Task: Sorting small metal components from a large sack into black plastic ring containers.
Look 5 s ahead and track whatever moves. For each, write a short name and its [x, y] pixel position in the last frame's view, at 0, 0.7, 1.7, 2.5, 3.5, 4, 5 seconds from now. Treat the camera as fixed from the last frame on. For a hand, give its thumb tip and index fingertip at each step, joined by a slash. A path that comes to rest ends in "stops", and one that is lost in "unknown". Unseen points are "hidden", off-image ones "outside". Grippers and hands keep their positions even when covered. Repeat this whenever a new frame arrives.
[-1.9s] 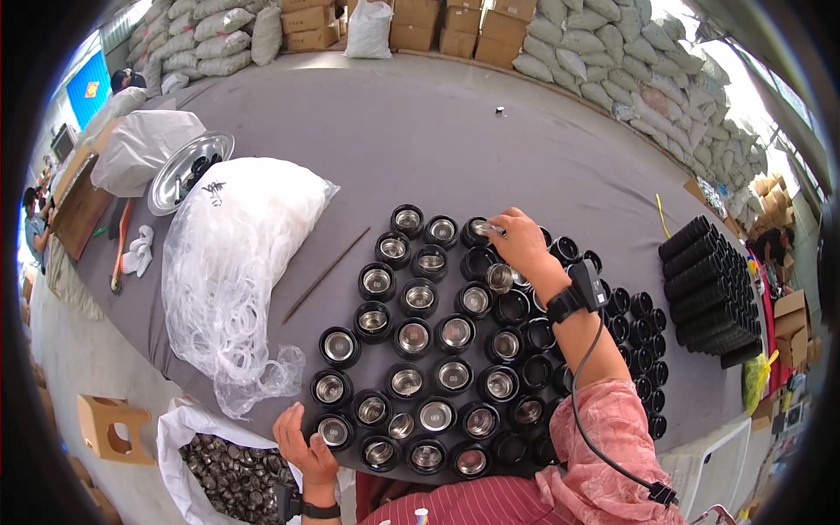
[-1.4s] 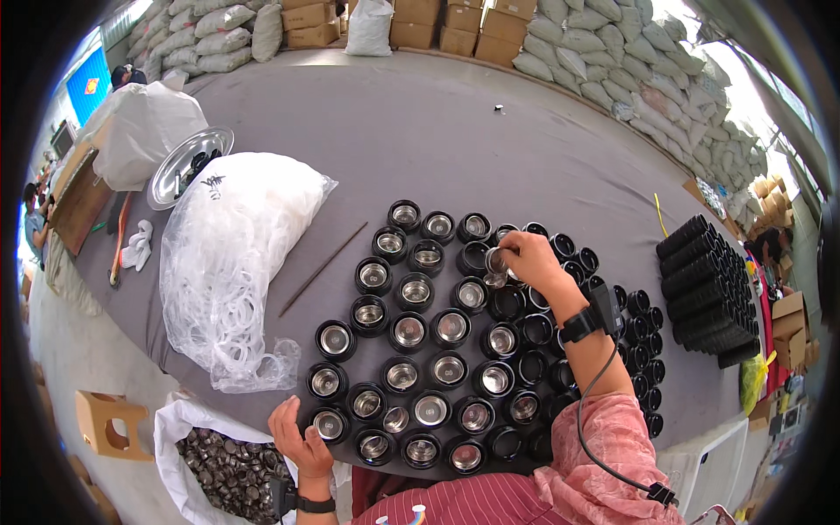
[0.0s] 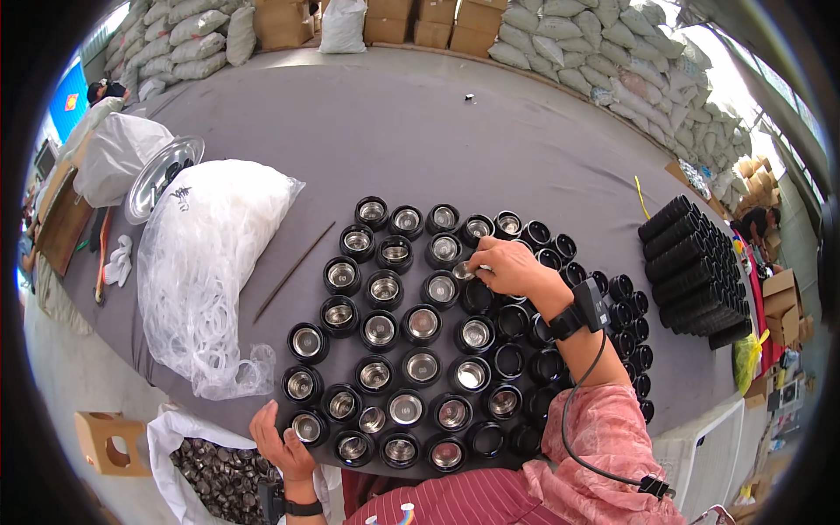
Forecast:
small steel cup insert: [465, 270] [480, 295] stops
small steel cup insert: [406, 408] [406, 408] [406, 408] [406, 408] [429, 391] [530, 372] [507, 361]
right hand: [483, 269]/[473, 267] [499, 268]/[486, 263] [425, 263]/[409, 252] [456, 350]/[438, 347] [449, 404]/[443, 396] [533, 388]/[533, 382] [397, 396]/[397, 391]

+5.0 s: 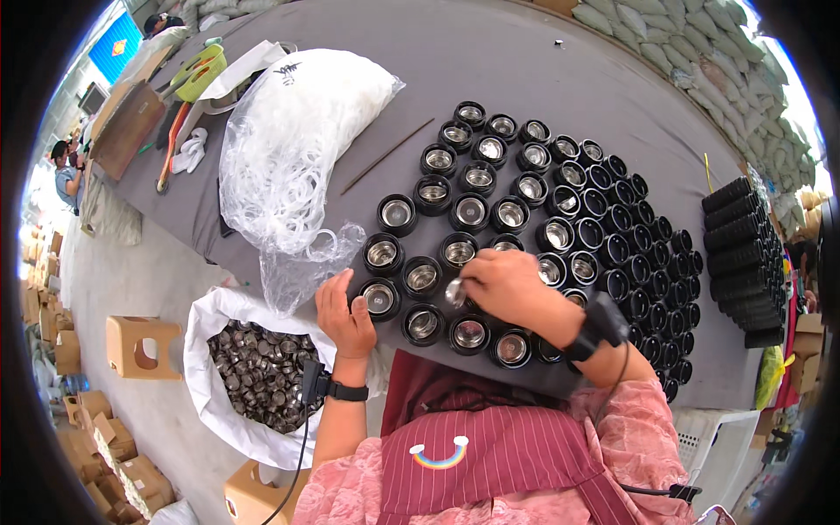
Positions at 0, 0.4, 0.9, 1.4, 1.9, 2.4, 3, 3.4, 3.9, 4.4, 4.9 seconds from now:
small steel cup insert: [455, 291] [566, 342] [549, 346] [549, 346] [549, 346] [549, 346] hidden hidden hidden hidden hidden
left hand: [363, 293]/[351, 270] [354, 292]/[344, 267] [355, 295]/[346, 270] [358, 297]/[347, 273] [359, 298]/[348, 274] [360, 302]/[349, 277] [278, 380]/[268, 378] [295, 379]/[282, 381] [296, 394]/[285, 399] [301, 390]/[293, 392] [330, 403]/[294, 392]
right hand: [474, 281]/[474, 276] [576, 335]/[581, 332] [530, 315]/[526, 309] [498, 308]/[491, 302] [512, 308]/[498, 293] [533, 293]/[526, 273] [441, 407]/[431, 388] [334, 398]/[313, 376] [343, 411]/[328, 359] [312, 374]/[335, 368] [312, 369]/[322, 366]

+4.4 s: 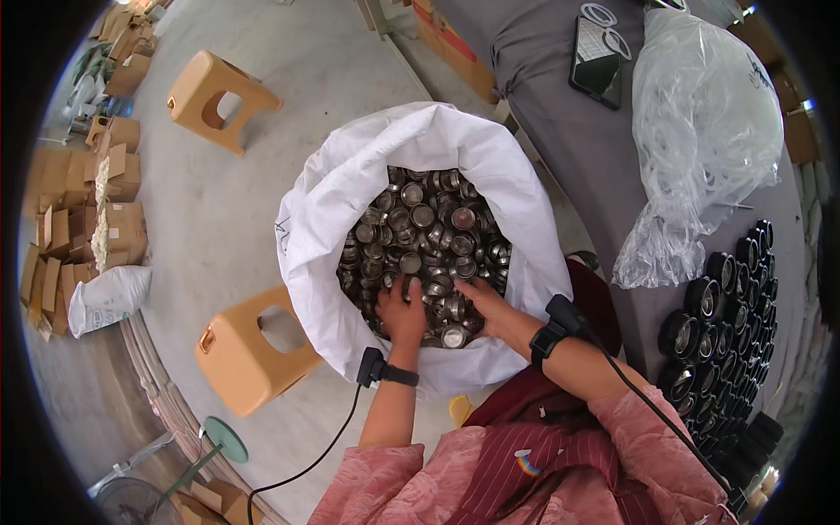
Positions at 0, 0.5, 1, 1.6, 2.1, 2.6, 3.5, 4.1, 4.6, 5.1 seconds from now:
handful of steel cup inserts: hidden hidden [446, 290] [454, 280] [451, 268] [456, 262] [778, 381] [748, 384] [742, 400] [723, 448]
left hand: [415, 286]/[397, 276] [441, 325]/[409, 285] [449, 286]/[422, 263] [456, 277]/[446, 262] [468, 280]/[453, 259] [474, 278]/[457, 252] [765, 413]/[784, 389] [759, 389]/[763, 373] [752, 405]/[754, 389] [735, 451]/[733, 438]
right hand: [452, 283]/[463, 284] [457, 278]/[456, 276] [461, 270]/[447, 277] [455, 257]/[439, 270] [459, 253]/[444, 261] [469, 244]/[441, 254] [778, 383]/[776, 352] [762, 383]/[760, 370] [751, 396]/[751, 389] [732, 443]/[733, 437]

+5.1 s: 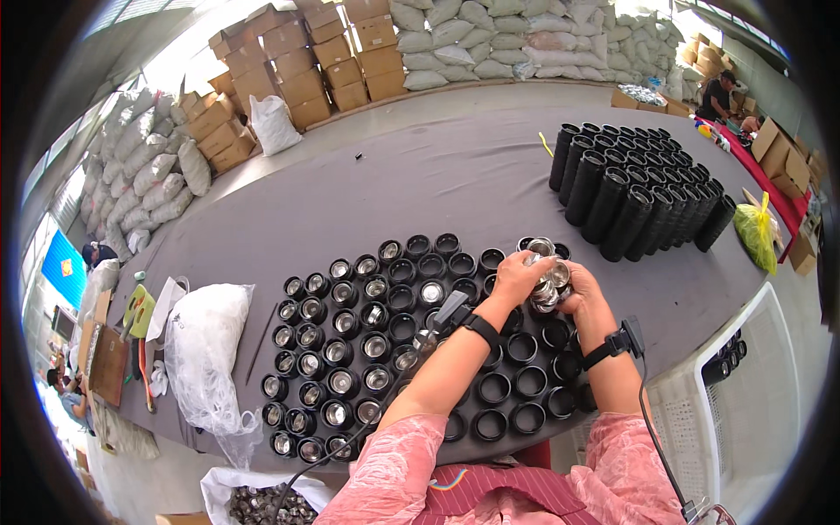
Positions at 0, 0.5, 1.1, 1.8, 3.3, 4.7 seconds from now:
handful of steel cup inserts: [549, 278] [530, 295] [490, 312] [494, 346] [498, 411] [541, 407]
few steel cup inserts: hidden [456, 245] [415, 308] [412, 327] [452, 423] [399, 459]
left hand: [548, 260]/[538, 263] [469, 251]/[460, 258] [434, 314]/[414, 299] [431, 331]/[414, 314] [470, 438]/[448, 406] [387, 457]/[415, 441]
right hand: [550, 257]/[541, 258] [543, 263]/[536, 263] [485, 292]/[476, 290] [486, 329]/[479, 322] [484, 421]/[492, 392] [526, 412]/[536, 385]

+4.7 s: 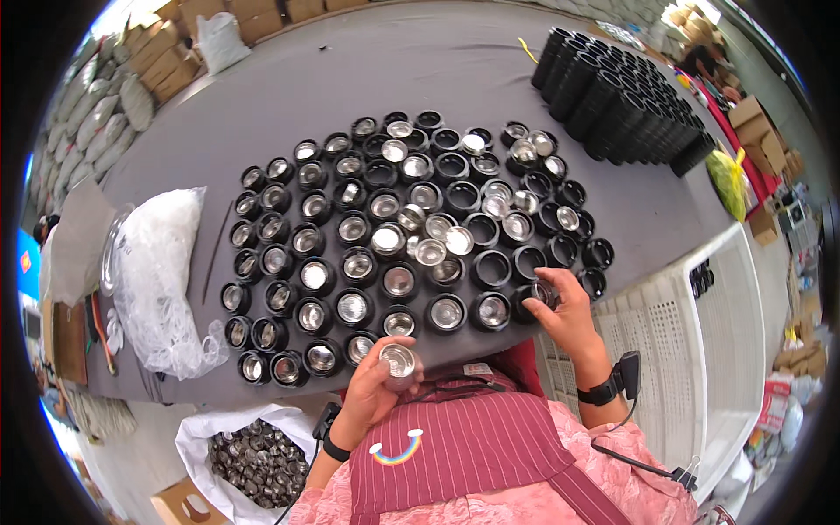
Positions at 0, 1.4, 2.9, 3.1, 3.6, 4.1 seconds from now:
few steel cup inserts: [396, 364] [479, 370] hidden hidden hidden hidden
small steel cup insert: [458, 240] [458, 240] [458, 242] [501, 242] [566, 254] [566, 254]
small steel cup insert: [567, 218] [567, 218] [567, 218] [567, 218] [571, 229] [600, 279]
left hand: [384, 362]/[410, 341] [476, 332]/[505, 334] [481, 368]/[502, 360] [472, 368]/[496, 363] [481, 373]/[503, 369] [484, 372]/[504, 367]
right hand: [528, 301]/[538, 271] [555, 315]/[561, 308] [471, 259]/[465, 252] [510, 263]/[508, 256] [563, 231]/[567, 225] [595, 289]/[599, 282]

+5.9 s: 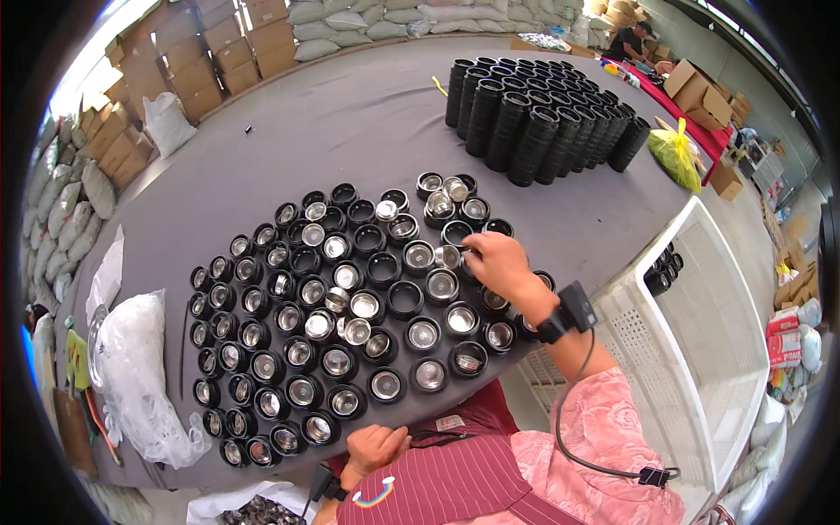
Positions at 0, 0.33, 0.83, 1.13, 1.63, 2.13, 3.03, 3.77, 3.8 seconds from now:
small steel cup insert: [448, 257] [455, 250] [476, 261] [476, 262] [476, 263] hidden hidden hidden hidden
small steel cup insert: hidden [440, 257] [440, 257] [446, 248] [503, 259] [511, 262] stops
right hand: [468, 253]/[468, 243] [465, 241]/[464, 235] [470, 247]/[474, 243] [447, 247]/[456, 250] [493, 259]/[497, 258] [376, 334]/[370, 326] [372, 309]/[375, 306] [357, 291]/[357, 280] [354, 293]/[352, 281]

